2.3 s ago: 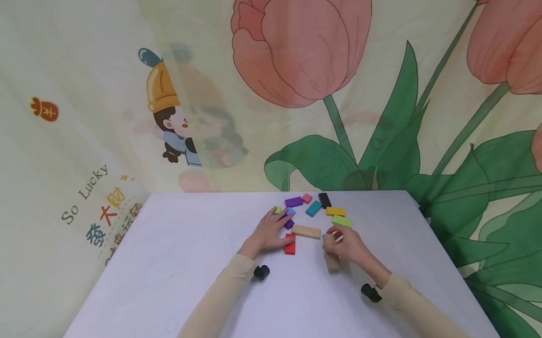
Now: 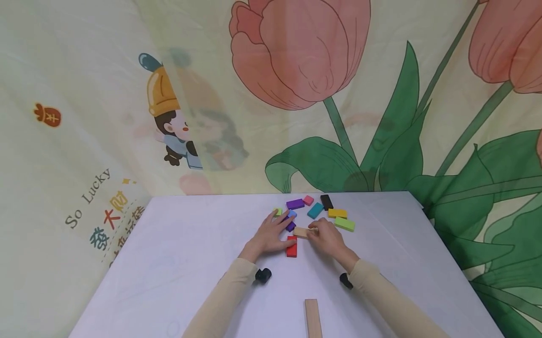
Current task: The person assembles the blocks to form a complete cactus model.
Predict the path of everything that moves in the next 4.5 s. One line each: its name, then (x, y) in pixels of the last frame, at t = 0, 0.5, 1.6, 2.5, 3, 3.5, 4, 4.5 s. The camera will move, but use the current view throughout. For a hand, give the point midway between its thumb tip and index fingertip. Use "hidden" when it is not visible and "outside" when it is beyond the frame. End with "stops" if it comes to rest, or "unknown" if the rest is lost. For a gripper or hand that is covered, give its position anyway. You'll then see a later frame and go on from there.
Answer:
long plain wooden block: (307, 233) (305, 235) (311, 275) (309, 280) stops
right hand: (307, 233) (305, 234) (307, 266) (305, 273) (306, 262) (313, 202) (310, 201) (307, 199)

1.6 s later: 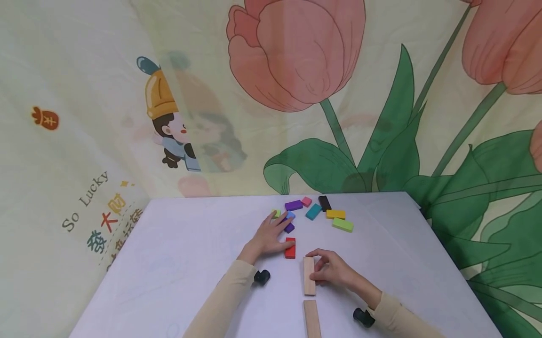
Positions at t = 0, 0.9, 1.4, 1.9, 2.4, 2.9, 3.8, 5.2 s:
small pink block: (306, 201) (306, 201) (306, 201) (306, 201) (306, 201) (305, 201) (304, 256) (305, 258)
right hand: (306, 267) (304, 274) (305, 264) (311, 204) (308, 203) (305, 200) (303, 254) (300, 265)

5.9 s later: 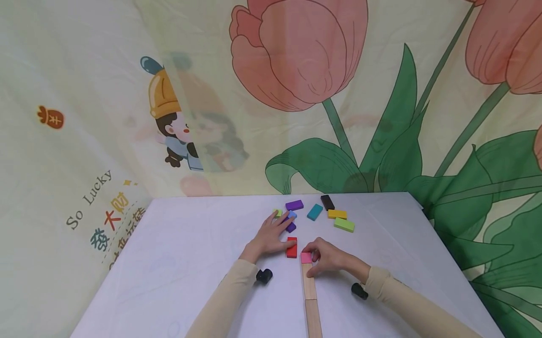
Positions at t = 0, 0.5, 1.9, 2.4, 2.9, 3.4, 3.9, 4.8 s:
teal block: (315, 212) (315, 212) (305, 242) stops
lime green rectangular block: (344, 224) (344, 224) (344, 224) (344, 224) (344, 224) (339, 219) (340, 219) (302, 220)
right hand: (302, 265) (315, 222) (303, 237) (302, 238) (305, 234) (337, 220) (341, 220) (304, 216)

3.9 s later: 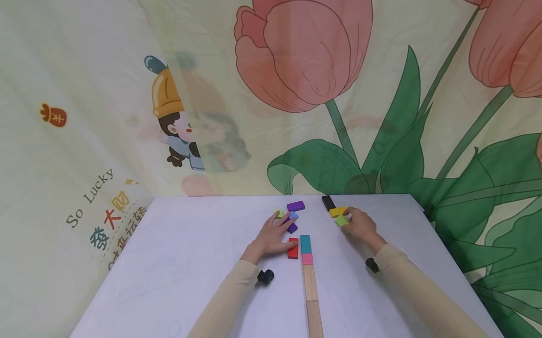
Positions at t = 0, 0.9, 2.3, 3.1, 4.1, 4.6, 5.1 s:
lime green rectangular block: (342, 221) (304, 221) (304, 225) stops
right hand: (343, 221) (305, 217) (303, 223) (304, 224) (304, 224) (304, 224) (304, 214)

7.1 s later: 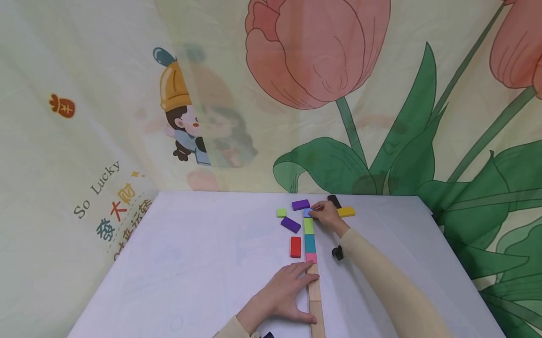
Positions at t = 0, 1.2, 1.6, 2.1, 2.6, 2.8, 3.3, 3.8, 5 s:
yellow block: (346, 212) (340, 211) (344, 214) (344, 241) (334, 269) (333, 271) (331, 275) stops
right hand: (310, 212) (337, 207) (347, 215) (345, 245) (334, 272) (332, 274) (330, 279) (330, 255) (333, 202)

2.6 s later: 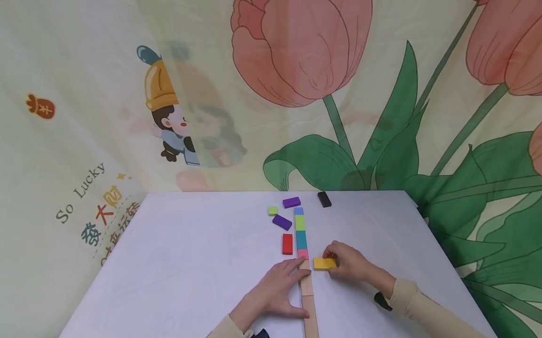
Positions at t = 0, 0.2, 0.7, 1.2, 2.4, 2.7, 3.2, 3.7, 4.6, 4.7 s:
black block: (324, 199) (324, 199) (324, 199) (324, 199) (320, 198) (324, 206) (326, 243) (326, 251) stops
right hand: (325, 267) (323, 269) (321, 274) (321, 251) (323, 199) (323, 201) (324, 238) (325, 247) stops

